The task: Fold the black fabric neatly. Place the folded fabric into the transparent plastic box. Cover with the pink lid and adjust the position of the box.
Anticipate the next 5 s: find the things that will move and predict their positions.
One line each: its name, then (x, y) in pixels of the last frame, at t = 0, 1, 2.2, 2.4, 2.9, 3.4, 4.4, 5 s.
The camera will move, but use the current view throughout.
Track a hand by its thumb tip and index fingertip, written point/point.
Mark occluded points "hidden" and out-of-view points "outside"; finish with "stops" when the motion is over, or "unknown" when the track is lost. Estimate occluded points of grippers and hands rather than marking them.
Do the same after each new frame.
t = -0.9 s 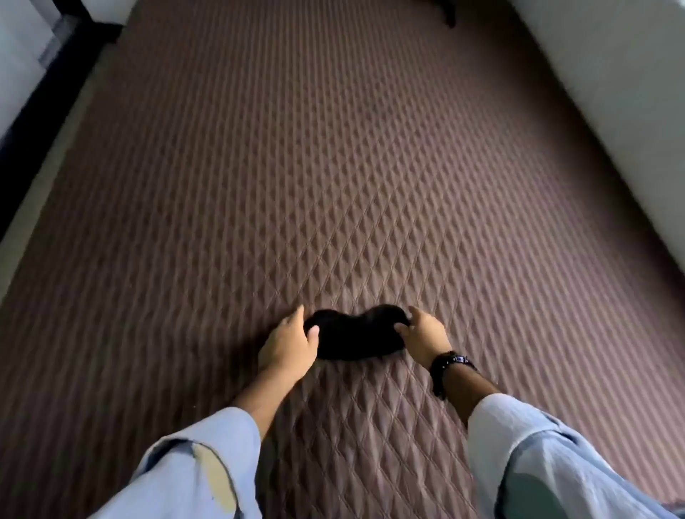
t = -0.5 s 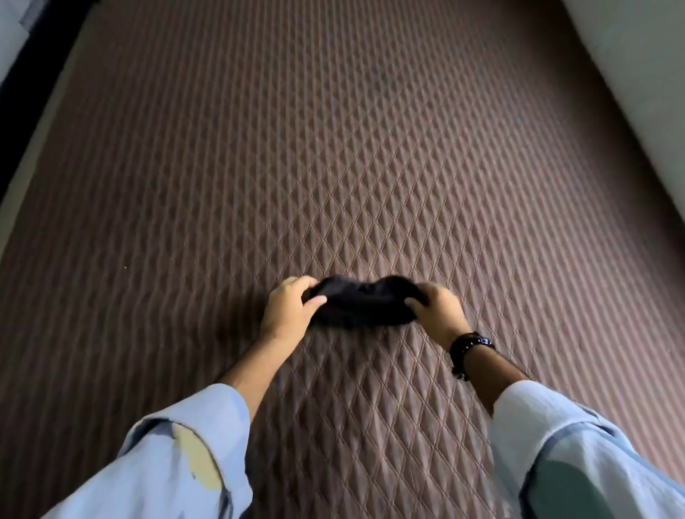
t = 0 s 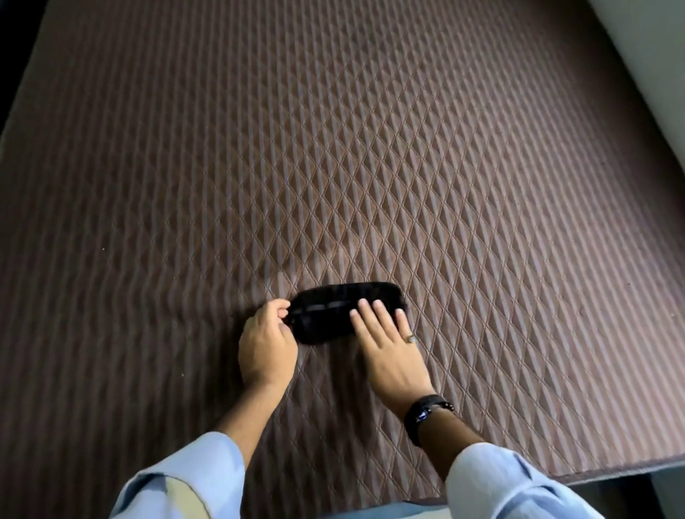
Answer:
black fabric eye mask: (345, 310) (389, 308) hidden hidden hidden hidden hidden hidden
left hand: (277, 325)/(285, 307) (376, 318)/(372, 307) unknown
right hand: (374, 351)/(360, 314) (404, 319)/(402, 322) unknown

